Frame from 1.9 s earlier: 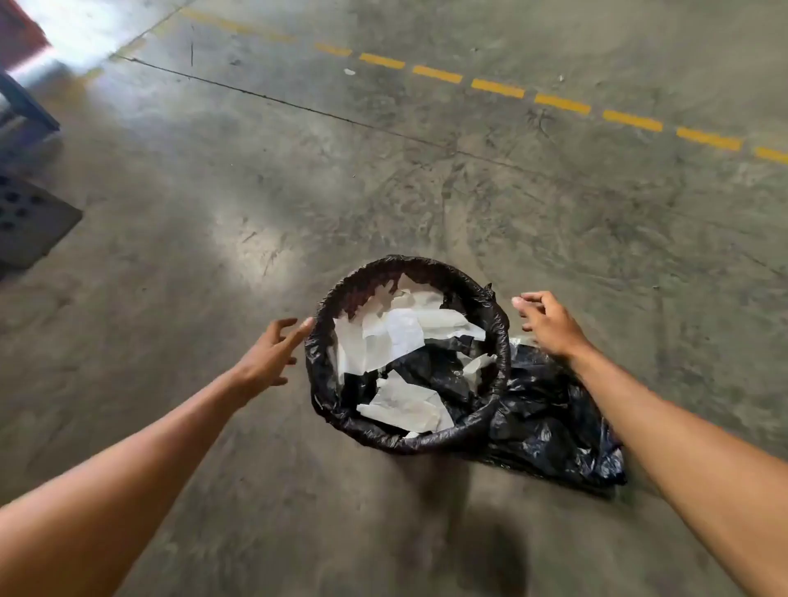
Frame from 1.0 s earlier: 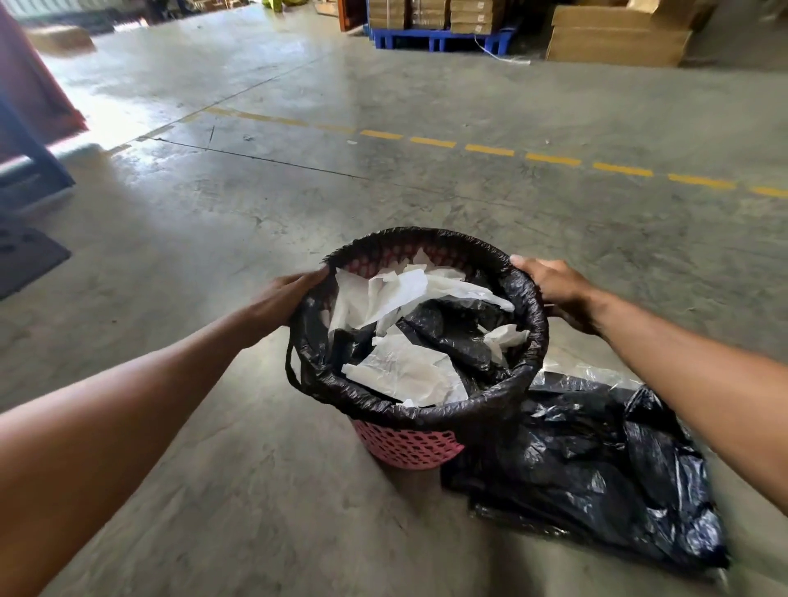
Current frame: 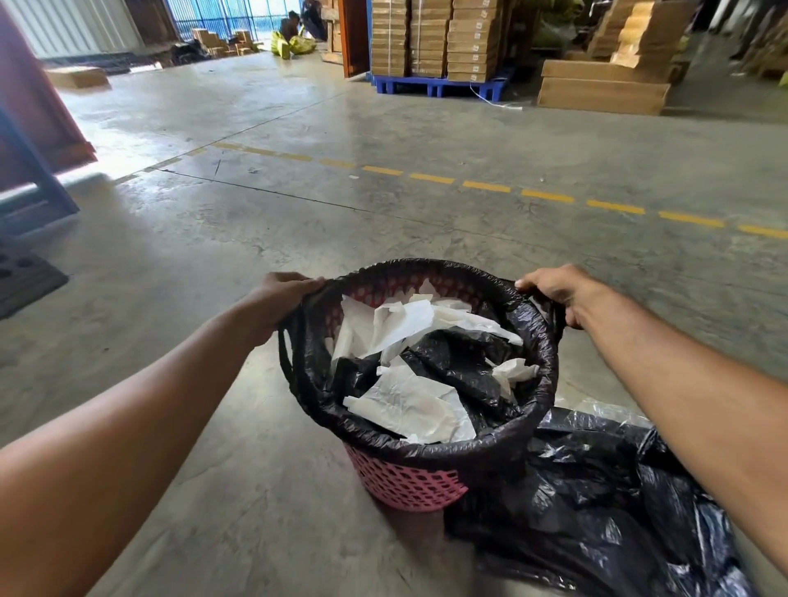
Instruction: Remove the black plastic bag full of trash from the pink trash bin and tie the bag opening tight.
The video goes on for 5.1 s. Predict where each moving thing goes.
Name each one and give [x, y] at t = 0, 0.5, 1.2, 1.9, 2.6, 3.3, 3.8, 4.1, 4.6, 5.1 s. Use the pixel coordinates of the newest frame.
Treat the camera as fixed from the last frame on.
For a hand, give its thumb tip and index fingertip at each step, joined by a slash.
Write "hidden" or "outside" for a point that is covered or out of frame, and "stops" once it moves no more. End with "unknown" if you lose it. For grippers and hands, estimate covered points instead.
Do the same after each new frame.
black trash bag filled with paper: [422, 363] [422, 362] [431, 381] [433, 390] [427, 355] [431, 356] [431, 357] [437, 376] [432, 373] [421, 370]
left hand: [327, 283]/[324, 296] [319, 301]/[310, 312] [302, 379]/[303, 382] [280, 417]/[289, 396] [262, 278]/[262, 283] [221, 242]/[237, 243] [416, 253]/[404, 188] [467, 309]/[466, 259] [435, 278]/[448, 316] [409, 267]/[446, 280]
right hand: [513, 294]/[520, 295] [536, 266]/[541, 271] [553, 362]/[551, 356] [604, 323]/[602, 329] [587, 306]/[577, 319] [556, 243]/[558, 255] [511, 191]/[514, 211] [434, 275]/[447, 280] [469, 281]/[444, 264] [481, 270]/[480, 266]

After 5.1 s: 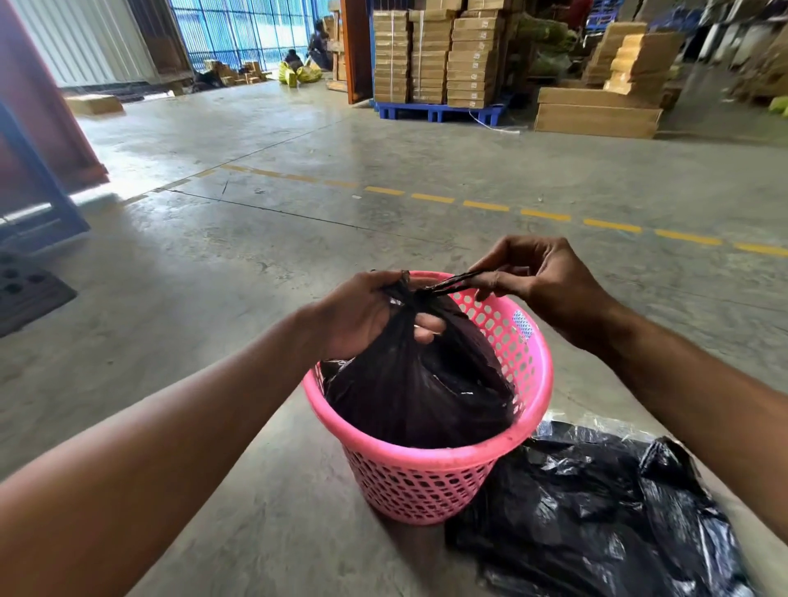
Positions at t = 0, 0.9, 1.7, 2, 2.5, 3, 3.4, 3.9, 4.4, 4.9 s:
black trash bag filled with paper: [419, 375] [432, 387] [424, 383] [426, 378] [422, 381] [424, 386] [426, 386] [425, 389] [422, 391] [418, 397]
left hand: [408, 278]/[444, 292] [439, 333]/[437, 329] [399, 341]/[420, 334] [390, 333]/[385, 343] [379, 327]/[392, 337] [428, 307]/[450, 298] [437, 295]/[454, 324] [417, 296]/[437, 320] [433, 270]/[429, 298] [416, 342]/[433, 323]
right hand: [476, 281]/[475, 276] [441, 281]/[401, 280] [478, 334]/[483, 334] [493, 323]/[498, 322] [495, 323]/[499, 322] [468, 291]/[451, 287] [465, 293]/[437, 264] [473, 298]/[469, 292] [446, 349]/[447, 342] [431, 331]/[420, 326]

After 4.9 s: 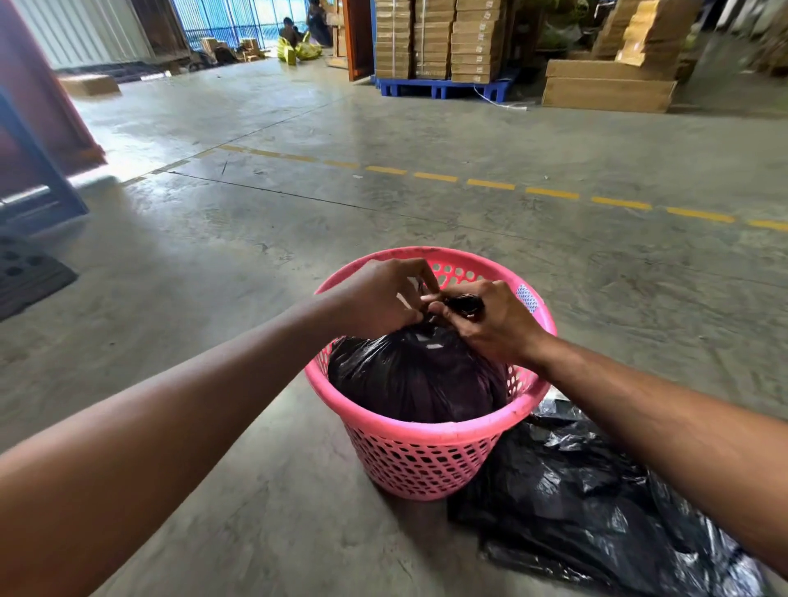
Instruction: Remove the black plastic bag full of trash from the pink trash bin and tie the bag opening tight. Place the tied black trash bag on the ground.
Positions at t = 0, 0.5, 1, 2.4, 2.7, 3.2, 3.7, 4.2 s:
black trash bag filled with paper: [419, 372] [419, 372] [421, 367] [396, 207] [246, 99] [225, 336] [248, 363] [261, 407]
pink perforated trash bin: [427, 375] [427, 375] [427, 375] [428, 395] [428, 375] [427, 368] [425, 365] [423, 357]
left hand: [416, 317]/[434, 297] [410, 311]/[419, 304] [408, 302]/[401, 300] [352, 47]/[357, 46] outside [191, 246]/[185, 238] [251, 303]/[236, 297] [329, 203]/[326, 191]
right hand: [432, 304]/[421, 300] [441, 308]/[443, 319] [445, 297]/[453, 303] [546, 305]/[540, 338] [541, 308]/[533, 332] [539, 306]/[539, 338] [536, 306]/[537, 338] [551, 283]/[554, 310]

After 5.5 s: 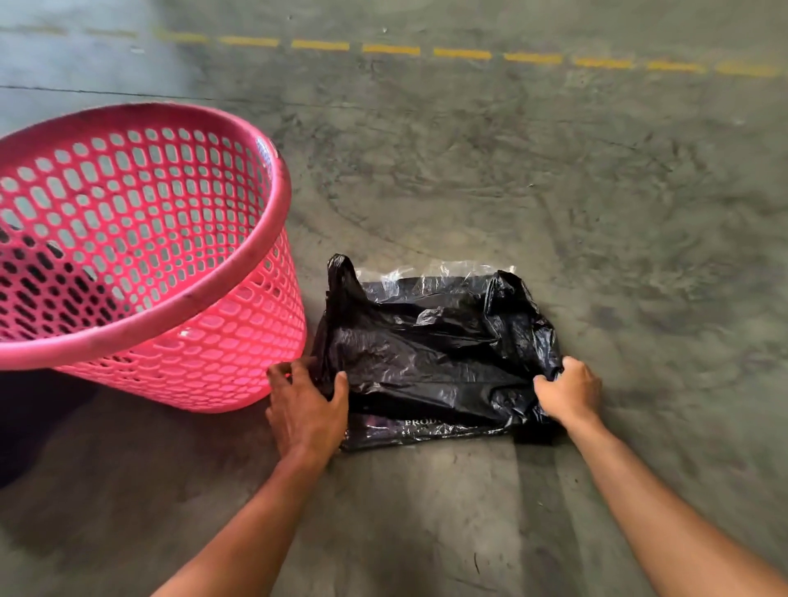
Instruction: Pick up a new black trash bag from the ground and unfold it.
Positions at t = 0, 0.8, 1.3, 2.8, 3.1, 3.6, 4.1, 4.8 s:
new empty black trash bag: [437, 347] [448, 340] [459, 325] [121, 211] [115, 216] [112, 207] [89, 226] [87, 305]
left hand: [341, 375]/[314, 366] [373, 355]/[335, 331] [394, 345]/[398, 334] [24, 212]/outside [13, 139]/[31, 145] outside outside outside
right hand: [540, 378]/[553, 380] [532, 336]/[513, 335] [518, 322]/[499, 316] [138, 174]/[130, 169] [66, 113]/[88, 160] [149, 81]/[149, 74] [183, 167]/[150, 145] [372, 318]/[326, 329]

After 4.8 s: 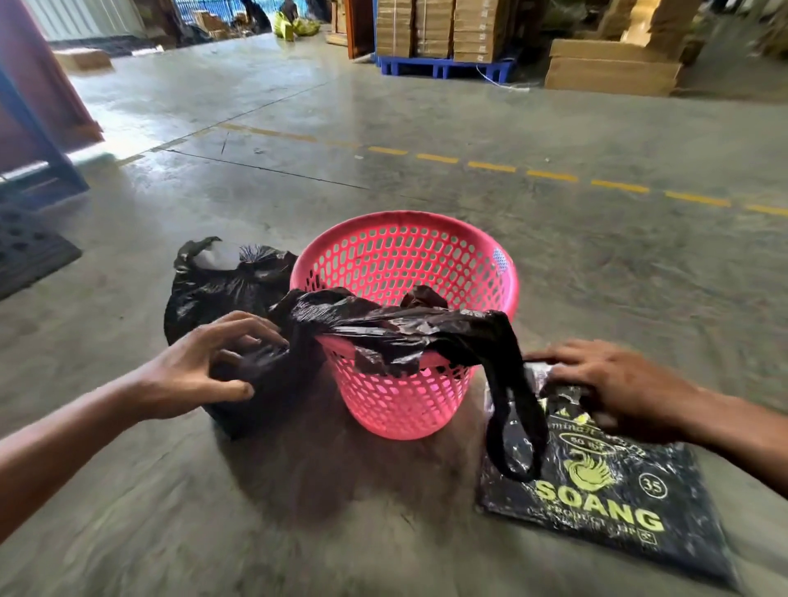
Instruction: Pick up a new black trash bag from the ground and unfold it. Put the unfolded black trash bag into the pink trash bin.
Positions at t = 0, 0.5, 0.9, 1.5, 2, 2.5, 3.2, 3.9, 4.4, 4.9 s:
pink perforated trash bin: [405, 322] [405, 322] [405, 322] [405, 322] [406, 321] [408, 323] [406, 320] [414, 343] [413, 338] [409, 343]
new empty black trash bag: [400, 335] [407, 331] [409, 302] [403, 323] [412, 308] [410, 310] [409, 308] [414, 329] stops
left hand: [254, 393]/[285, 348] [276, 304]/[274, 292] [259, 284]/[272, 294] [283, 379]/[257, 268] [294, 272]/[301, 264] [310, 230]/[299, 254] [352, 236]/[346, 235] [332, 249]/[333, 256] [328, 245]/[327, 256] [300, 233]/[298, 236]
right hand: [580, 397]/[537, 395] [513, 371]/[526, 338] [555, 297]/[563, 283] [537, 360]/[556, 275] [525, 260]/[506, 253] [500, 234]/[516, 259] [467, 230]/[469, 231] [448, 248]/[449, 260] [480, 266]/[472, 266] [519, 238]/[522, 252]

